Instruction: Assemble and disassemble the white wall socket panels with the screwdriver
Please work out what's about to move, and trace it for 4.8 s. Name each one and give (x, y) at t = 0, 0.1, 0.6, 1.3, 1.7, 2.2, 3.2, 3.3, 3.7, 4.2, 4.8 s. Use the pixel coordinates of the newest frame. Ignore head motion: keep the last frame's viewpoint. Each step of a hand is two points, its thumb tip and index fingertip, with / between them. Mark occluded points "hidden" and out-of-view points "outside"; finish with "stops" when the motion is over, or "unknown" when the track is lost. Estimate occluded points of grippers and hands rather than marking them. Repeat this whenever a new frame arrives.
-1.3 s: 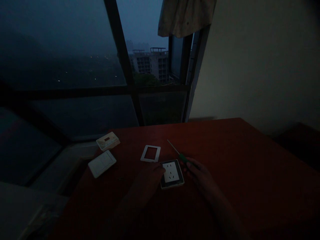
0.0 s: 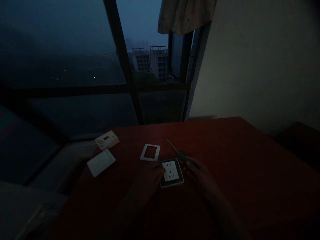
green-handled screwdriver: (181, 155) (181, 155) (182, 156) (182, 155) (182, 155) (182, 154) (186, 165) (187, 165) (185, 164) (169, 155) (165, 156)
left hand: (163, 173)/(167, 174) (162, 172)/(167, 174) (160, 173)/(163, 166) (162, 169)/(164, 162) (162, 168)/(164, 161) (160, 166)/(162, 160) (168, 188)/(163, 163) (168, 188)/(164, 167) (168, 189)/(164, 172) (168, 188)/(164, 168) (169, 187)/(163, 161)
right hand: (188, 162)/(185, 158) (188, 162)/(185, 159) (189, 162)/(185, 158) (189, 164)/(186, 158) (188, 164)/(185, 159) (192, 159)/(189, 156) (191, 160)/(192, 156) (191, 160)/(192, 157) (190, 162)/(191, 157) (165, 152)/(166, 146) (157, 153)/(163, 146)

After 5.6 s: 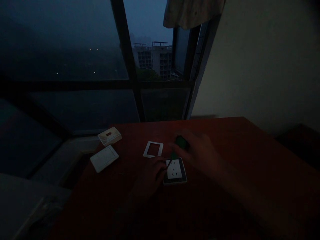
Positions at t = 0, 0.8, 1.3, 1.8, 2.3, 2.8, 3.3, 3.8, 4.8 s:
left hand: (165, 171)/(168, 170) (165, 170)/(167, 171) (165, 170)/(167, 170) (166, 177)/(166, 161) (172, 185)/(166, 157) stops
right hand: (172, 146)/(173, 140) (172, 151)/(168, 142) (175, 149)/(163, 137) (175, 150)/(166, 141) (167, 147)/(167, 138) (168, 149)/(166, 142) (168, 146)/(169, 142) (171, 147)/(171, 142) (173, 152)/(165, 143)

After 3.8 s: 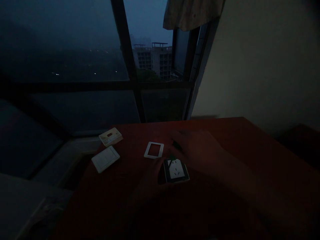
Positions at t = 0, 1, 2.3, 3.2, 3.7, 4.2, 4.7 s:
right hand: (171, 147)/(172, 142) (174, 152)/(166, 143) (172, 149)/(170, 144) (166, 148)/(167, 142) (165, 157)/(159, 149) (166, 150)/(162, 145) (168, 156)/(161, 153)

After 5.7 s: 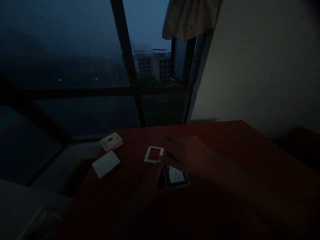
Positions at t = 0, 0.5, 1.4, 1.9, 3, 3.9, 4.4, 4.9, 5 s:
green-handled screwdriver: (170, 159) (170, 157) (171, 158) (169, 160) (170, 159) (182, 149) (187, 155) (193, 159) (193, 159)
white square cover frame: (154, 155) (154, 155) (154, 155) (154, 155) (154, 155) (154, 155) (156, 154) (164, 154) (171, 156)
left hand: (172, 190)/(166, 161) (172, 190)/(167, 162) (173, 188)/(168, 162) (172, 189)/(167, 162) (172, 190)/(167, 161) (172, 191)/(166, 162) (151, 163)/(155, 160) (161, 166)/(166, 164) (168, 171)/(172, 168)
right hand: (166, 157)/(164, 151) (167, 153)/(166, 147) (170, 157)/(166, 151) (169, 163)/(161, 155) (172, 162)/(166, 159) (183, 142)/(185, 143) (191, 160)/(188, 164) (189, 164)/(188, 167) (188, 164)/(189, 170)

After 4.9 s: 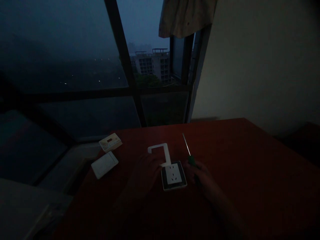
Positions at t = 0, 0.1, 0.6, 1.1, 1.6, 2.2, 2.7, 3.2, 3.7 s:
green-handled screwdriver: (191, 159) (191, 159) (190, 161) (186, 160) (185, 162) (182, 165) (181, 168) (194, 155) (222, 145)
white five-hole socket unit: (174, 175) (174, 175) (174, 175) (174, 174) (174, 174) (172, 173) (172, 173) (184, 159) (209, 148)
white square cover frame: (159, 155) (165, 158) (175, 172) (174, 174) (173, 174) (172, 174) (172, 173) (184, 158) (209, 147)
left hand: (159, 167)/(164, 164) (165, 171)/(170, 168) (171, 184)/(174, 166) (169, 187)/(168, 165) (170, 187)/(167, 163) (169, 185)/(164, 162) (169, 185)/(164, 162) (183, 170)/(176, 150) (210, 159)/(203, 140)
right hand: (187, 164)/(187, 167) (187, 164)/(188, 170) (186, 167)/(189, 175) (182, 168)/(182, 161) (181, 170)/(181, 160) (181, 171)/(179, 162) (179, 178)/(179, 161) (191, 160)/(191, 156) (218, 149)/(218, 152)

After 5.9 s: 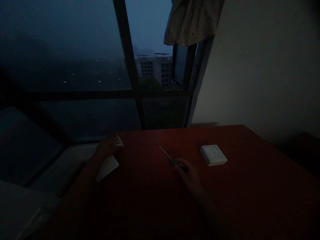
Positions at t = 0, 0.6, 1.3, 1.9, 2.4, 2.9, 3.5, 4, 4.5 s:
green-handled screwdriver: (174, 161) (184, 157) (189, 164) (187, 166) (188, 165) (191, 166) (190, 167) (189, 167) (191, 176)
off-white mounting box: (135, 150) (172, 165) (175, 175) (176, 174) (176, 175) stops
white switch panel: (109, 168) (109, 168) (109, 168) (109, 168) (109, 168) (108, 166) (108, 164) (154, 179) (159, 180)
right hand: (177, 165)/(176, 161) (186, 162)/(185, 157) (190, 172)/(191, 164) (188, 174)/(189, 165) (189, 173)/(190, 164) (191, 173)/(192, 164) (190, 174)/(191, 165) (189, 174)/(191, 165) (193, 184)/(192, 173)

